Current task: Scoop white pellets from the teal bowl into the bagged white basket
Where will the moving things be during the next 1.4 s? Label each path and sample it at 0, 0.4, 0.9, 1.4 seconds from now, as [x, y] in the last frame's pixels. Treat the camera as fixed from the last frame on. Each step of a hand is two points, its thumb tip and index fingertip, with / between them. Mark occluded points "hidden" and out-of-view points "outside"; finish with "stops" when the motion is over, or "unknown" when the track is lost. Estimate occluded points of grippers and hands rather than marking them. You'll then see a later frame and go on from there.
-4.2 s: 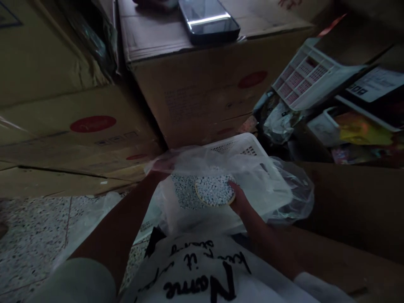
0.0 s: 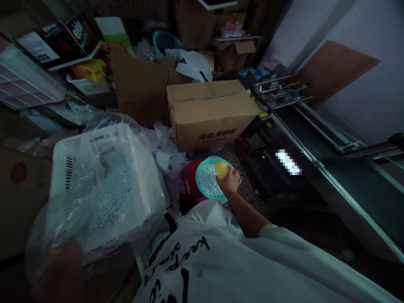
small yellow bowl: [221, 169] [186, 164] [112, 196] [121, 164]
right hand: [219, 176]/[229, 167] [189, 171]/[195, 156] [121, 192]/[104, 194] [107, 181]/[110, 178]

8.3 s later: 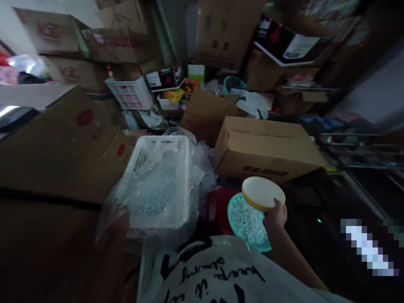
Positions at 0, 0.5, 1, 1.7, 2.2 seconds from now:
small yellow bowl: [263, 194] [152, 196] [146, 192] [153, 203] [164, 201]
clear plastic bag: hidden [159, 191] [162, 181] stops
right hand: [275, 199]/[277, 196] [164, 198]/[143, 189] [153, 195]/[139, 190] [161, 201]/[147, 206] [175, 200]/[163, 212]

